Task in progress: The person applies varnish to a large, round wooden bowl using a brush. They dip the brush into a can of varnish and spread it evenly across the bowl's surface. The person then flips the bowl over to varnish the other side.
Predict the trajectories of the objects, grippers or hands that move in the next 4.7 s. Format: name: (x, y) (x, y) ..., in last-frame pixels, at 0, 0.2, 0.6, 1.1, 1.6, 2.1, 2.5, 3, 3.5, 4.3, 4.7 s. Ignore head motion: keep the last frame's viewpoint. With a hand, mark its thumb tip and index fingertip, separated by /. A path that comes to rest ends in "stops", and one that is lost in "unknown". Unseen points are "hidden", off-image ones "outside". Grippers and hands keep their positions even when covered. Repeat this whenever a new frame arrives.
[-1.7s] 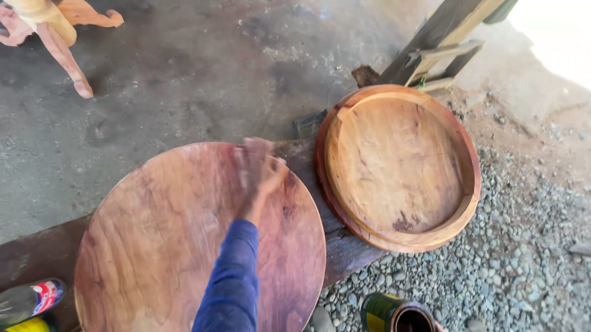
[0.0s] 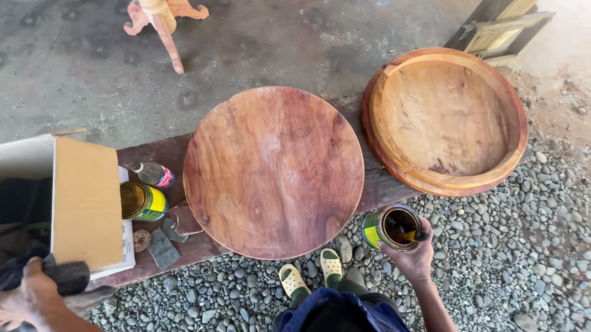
open green and yellow varnish can: (392, 228) (393, 231) (391, 232) (361, 218) (341, 223) (343, 211) (346, 203) (345, 201) (343, 199) (345, 198) (355, 193)
paintbrush with black-tipped handle: (413, 236) (414, 241) (411, 241) (379, 225) (362, 212) (344, 198) (348, 201) (340, 188) (334, 183) (321, 186) (311, 187)
right hand: (381, 244)/(416, 218) (381, 248)/(418, 222) (377, 247)/(415, 223) (348, 240)/(389, 203) (331, 249)/(356, 198) (337, 236)/(358, 185) (339, 228)/(363, 181) (337, 220)/(364, 178) (336, 219)/(364, 176) (339, 219)/(366, 176) (347, 215)/(376, 174)

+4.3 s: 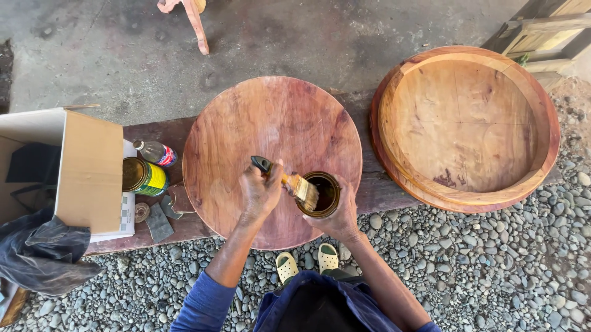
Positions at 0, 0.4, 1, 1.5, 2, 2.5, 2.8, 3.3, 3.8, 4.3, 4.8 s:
open green and yellow varnish can: (318, 195) (328, 191) (387, 192) (381, 184) (379, 177) stops
paintbrush with black-tipped handle: (285, 180) (275, 180) (263, 177) (252, 122) (265, 160) (246, 100) (260, 79) (280, 189) (269, 156) (262, 209) (267, 222)
left hand: (277, 161)/(273, 175) (267, 161)/(266, 175) (252, 173)/(252, 174) (253, 125)/(253, 116) (264, 173)/(266, 169) (246, 99)/(250, 98) (260, 81)/(264, 75) (281, 186)/(283, 186) (269, 174)/(273, 161) (261, 207)/(265, 208) (265, 241)/(269, 235)
right hand: (307, 215)/(337, 176) (315, 212)/(349, 174) (370, 202)/(412, 185) (365, 188)/(403, 178) (361, 183)/(402, 174) (360, 193)/(411, 187) (353, 244)/(406, 249) (331, 314)/(364, 329) (347, 311)/(374, 319) outside outside

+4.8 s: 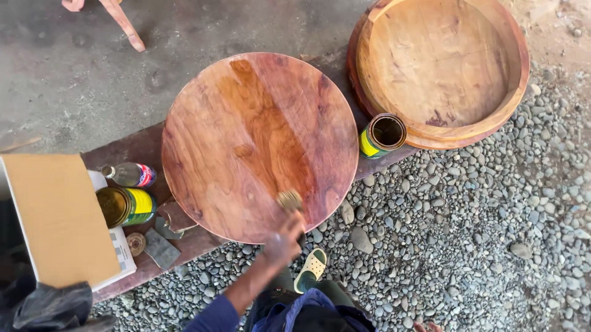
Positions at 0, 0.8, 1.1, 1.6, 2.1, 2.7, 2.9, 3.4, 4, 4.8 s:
paintbrush with black-tipped handle: (294, 214) (253, 151) (274, 199) (235, 167) (267, 221) (285, 245) (275, 234) (254, 191) (217, 189) (203, 218)
left hand: (297, 234)/(301, 227) (262, 167)/(261, 153) (280, 197)/(282, 198) (246, 181)/(243, 167) (265, 218)/(267, 216) (288, 253)/(289, 247) (278, 234)/(281, 234) (263, 202)/(264, 196) (220, 190)/(219, 186) (206, 218)/(205, 213)
right hand: (405, 321)/(411, 305) (381, 313)/(388, 302) (380, 308)/(393, 309) (381, 311)/(394, 311) (402, 294)/(412, 289) (395, 312)/(402, 309) (401, 301)/(406, 296) (399, 314)/(408, 311) (401, 296)/(409, 290) (401, 294)/(408, 289)

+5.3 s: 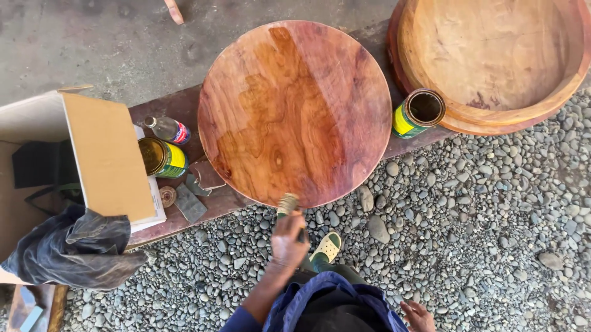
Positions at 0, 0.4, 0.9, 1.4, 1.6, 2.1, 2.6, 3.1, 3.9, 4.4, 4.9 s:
open green and yellow varnish can: (419, 113) (419, 113) (419, 113) (419, 113) (419, 113) (419, 113) (419, 113) (419, 113) (419, 113) (422, 106) (426, 102)
paintbrush with black-tipped handle: (293, 215) (288, 206) (312, 189) (273, 138) (314, 158) (306, 85) (343, 163) (327, 99) (365, 135) (346, 144) (337, 147)
left hand: (302, 224)/(303, 218) (290, 205)/(289, 203) (323, 196)/(322, 188) (278, 138)/(277, 134) (317, 159)/(315, 156) (313, 94)/(314, 91) (350, 166)/(349, 168) (331, 112)/(334, 104) (366, 134)/(363, 133) (342, 142)/(337, 141) (330, 146)/(325, 142)
right hand: (401, 299)/(410, 300) (418, 281)/(426, 279) (407, 300)/(414, 300) (395, 304)/(400, 306) (383, 307)/(391, 310) (364, 315)/(372, 322) (368, 301)/(376, 307) (385, 291)/(394, 298) (428, 172)/(462, 151) (404, 122)/(446, 97) (408, 113)/(447, 91)

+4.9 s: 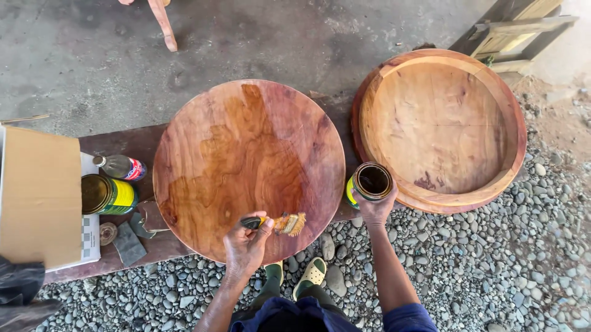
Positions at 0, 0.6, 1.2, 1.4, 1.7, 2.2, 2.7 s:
open green and yellow varnish can: (369, 184) (351, 211) (343, 217) (341, 215) (334, 212) (325, 212) (315, 214)
paintbrush with black-tipped handle: (275, 223) (347, 224) (340, 228) (340, 219) (330, 208) (311, 199) (298, 197)
left hand: (268, 223)/(264, 216) (343, 230)/(352, 218) (338, 234)/(347, 224) (347, 227)/(347, 216) (336, 204)/(330, 203) (309, 185)/(308, 190) (289, 180)/(290, 185)
right hand: (353, 191)/(389, 176) (335, 228)/(375, 194) (332, 236)/(362, 200) (328, 235)/(358, 197) (322, 232)/(352, 195) (315, 230)/(342, 196) (306, 232)/(333, 197)

